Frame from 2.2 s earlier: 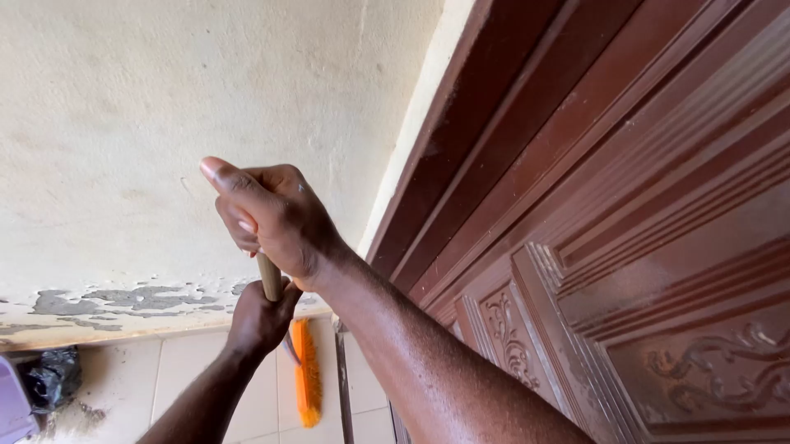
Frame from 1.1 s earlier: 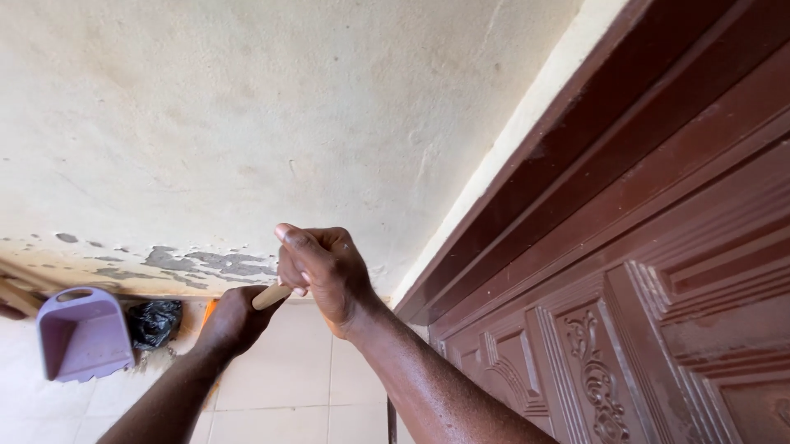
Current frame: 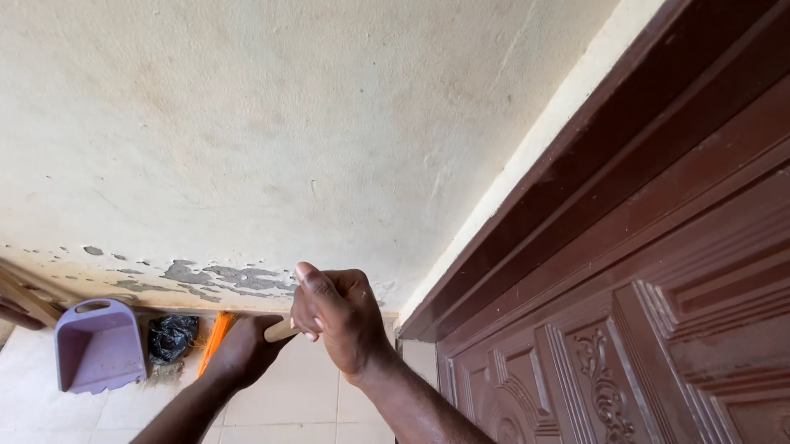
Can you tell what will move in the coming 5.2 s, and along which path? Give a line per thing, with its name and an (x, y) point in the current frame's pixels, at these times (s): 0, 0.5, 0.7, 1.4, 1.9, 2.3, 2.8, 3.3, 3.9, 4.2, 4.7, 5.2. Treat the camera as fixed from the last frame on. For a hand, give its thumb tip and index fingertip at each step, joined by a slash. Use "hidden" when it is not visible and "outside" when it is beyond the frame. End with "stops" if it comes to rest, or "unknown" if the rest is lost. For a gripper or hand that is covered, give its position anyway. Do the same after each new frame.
orange broom with wooden handle: (272, 334) (308, 344) (319, 343) (242, 301) (232, 307) (231, 305) (235, 308) (205, 353) outside outside (133, 385) (116, 421)
left hand: (289, 334)/(287, 337) (324, 343)/(313, 351) (340, 345)/(324, 348) (280, 304)/(251, 317) (267, 299)/(236, 308) (261, 298)/(237, 302) (253, 304)/(240, 307) (240, 339)/(225, 366) outside outside (190, 364)/(178, 393) (172, 402)/outside
right hand: (305, 265)/(330, 321) (376, 262)/(392, 322) (382, 262)/(395, 317) (217, 227)/(210, 203) (223, 236)/(213, 202) (215, 230)/(216, 201) (198, 240)/(210, 236) (159, 275)/(213, 307) (140, 351)/(181, 372) (75, 383)/(109, 418) (72, 265)/(114, 314) (54, 280)/(116, 308)

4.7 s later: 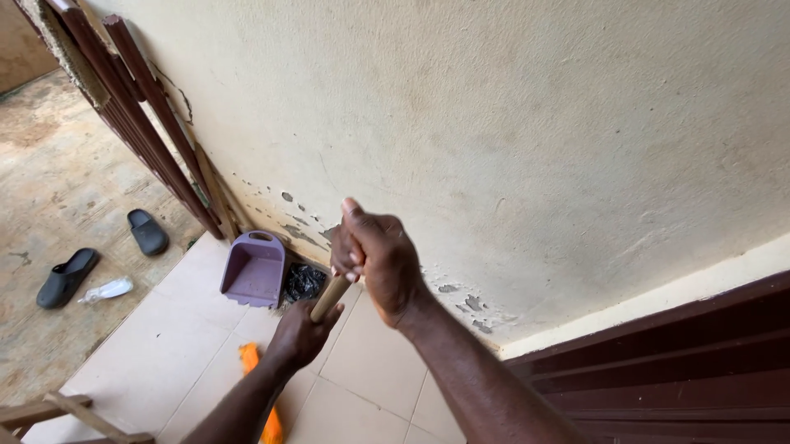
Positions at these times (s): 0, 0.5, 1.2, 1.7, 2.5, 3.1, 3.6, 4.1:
orange broom with wooden handle: (320, 313) (298, 337) (362, 272) (330, 331) (293, 345) (368, 277) (356, 290) (360, 243)
left hand: (342, 306)/(322, 326) (316, 331)/(294, 363) (364, 269)/(351, 299) (347, 338)/(326, 372) (308, 342)/(298, 368) (381, 278)/(370, 295) (374, 296)/(351, 322) (379, 242)/(360, 273)
right hand: (351, 205)/(362, 260) (327, 209)/(356, 252) (387, 146)/(417, 195) (335, 237)/(363, 268) (331, 230)/(354, 268) (422, 160)/(445, 209) (388, 166)/(413, 209) (374, 116)/(411, 159)

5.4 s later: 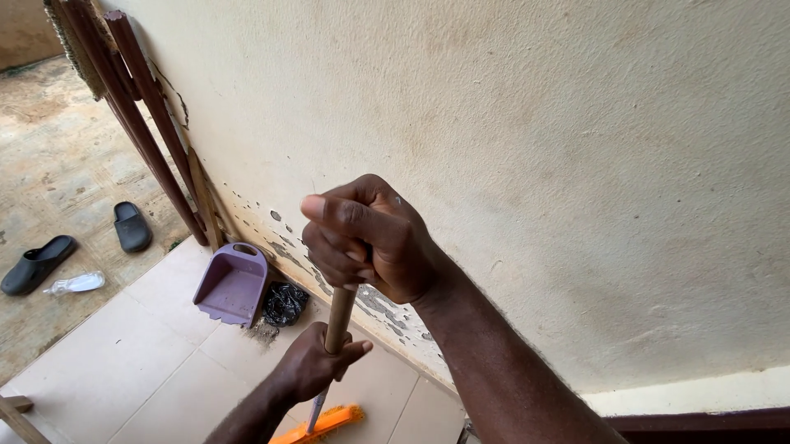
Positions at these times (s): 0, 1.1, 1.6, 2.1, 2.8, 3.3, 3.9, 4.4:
orange broom with wooden handle: (333, 343) (355, 302) (373, 295) (379, 363) (345, 325) (321, 297) (267, 283) (267, 252)
left hand: (369, 342)/(342, 366) (376, 298)/(358, 320) (380, 295)/(378, 300) (353, 319)/(347, 317) (339, 304)/(333, 300) (312, 263)/(307, 269) (264, 234)/(262, 228) (268, 221)/(265, 226)
right hand: (317, 199)/(371, 248) (361, 185)/(392, 246) (373, 205)/(400, 255) (330, 246)/(366, 294) (324, 239)/(359, 291) (265, 166)/(293, 221) (168, 138)/(195, 185) (199, 115)/(216, 159)

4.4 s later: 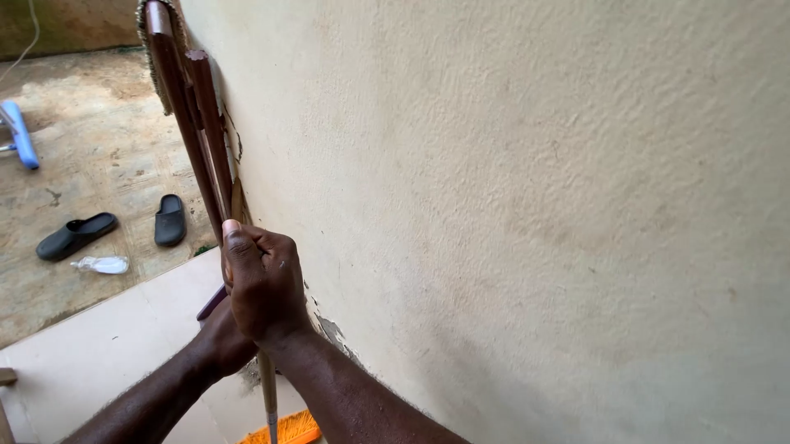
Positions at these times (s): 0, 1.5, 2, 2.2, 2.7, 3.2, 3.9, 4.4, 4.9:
orange broom with wooden handle: (267, 370) outside outside outside outside outside outside outside outside
left hand: (285, 308)/(283, 309) (281, 336)/(270, 331) (254, 371)/(251, 359) (269, 378)/(264, 365) (295, 401)/(292, 396) (361, 414)/(356, 420) (323, 417)/(317, 429) (284, 438)/(280, 443) (300, 426)/(296, 429)
right hand: (231, 222)/(235, 273) (180, 273)/(186, 323) (139, 308)/(139, 359) (148, 325)/(152, 377) (216, 368)/(221, 421) (366, 380)/(369, 439) outside outside outside

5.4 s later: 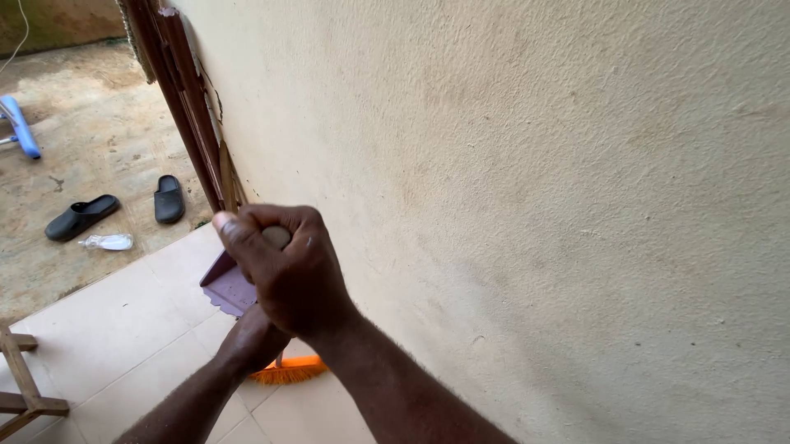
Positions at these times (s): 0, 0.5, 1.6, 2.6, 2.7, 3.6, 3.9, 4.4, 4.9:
orange broom with wooden handle: (279, 361) (325, 330) (296, 302) (214, 310) (190, 314) (140, 352) (113, 392) (208, 337) (141, 411)
left hand: (305, 313)/(298, 325) (349, 339)/(341, 349) (317, 306)/(300, 321) (250, 311)/(241, 312) (230, 307)/(224, 309) (198, 339)/(181, 366) (170, 376)/(163, 393) (261, 333)/(259, 338) (185, 398)/(174, 414)
right hand: (225, 217)/(238, 255) (246, 190)/(259, 239) (259, 155)/(289, 226) (182, 162)/(216, 214) (156, 179)/(190, 226) (105, 213)/(161, 278) (72, 294)/(121, 346) (206, 243)/(251, 297) (179, 314)/(209, 367)

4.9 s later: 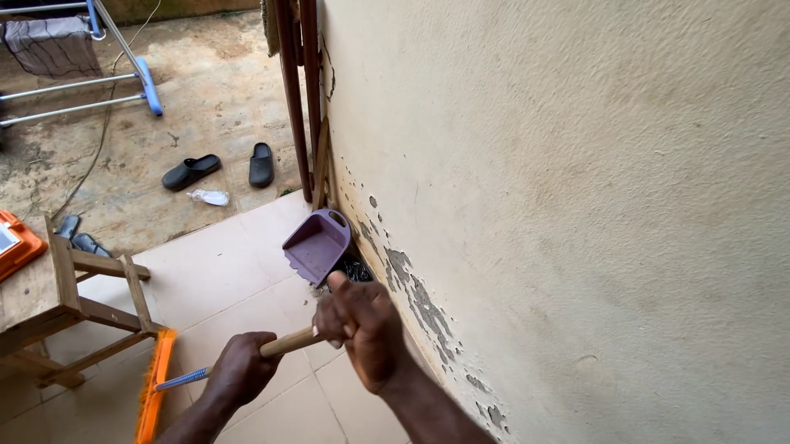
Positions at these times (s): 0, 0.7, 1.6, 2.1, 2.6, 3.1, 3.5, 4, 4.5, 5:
orange broom with wooden handle: (268, 349) (348, 343) (329, 347) (239, 377) (270, 352) (297, 336) (217, 382) (333, 326) (239, 372) (264, 408)
left hand: (282, 345)/(271, 357) (360, 347)/(349, 357) (347, 344)/(339, 353) (265, 370)/(255, 384) (297, 345)/(288, 359) (320, 333)/(310, 345) (245, 375)/(234, 390) (360, 324)/(350, 338) (266, 364)/(257, 380) (285, 397)/(279, 412)
right hand: (343, 274)/(359, 327) (452, 286)/(470, 352) (399, 279)/(416, 336) (313, 294)/(327, 350) (320, 273)/(341, 325) (385, 255)/(400, 318) (262, 297)/(286, 348) (407, 244)/(430, 305) (298, 280)/(332, 334) (303, 321)/(332, 367)

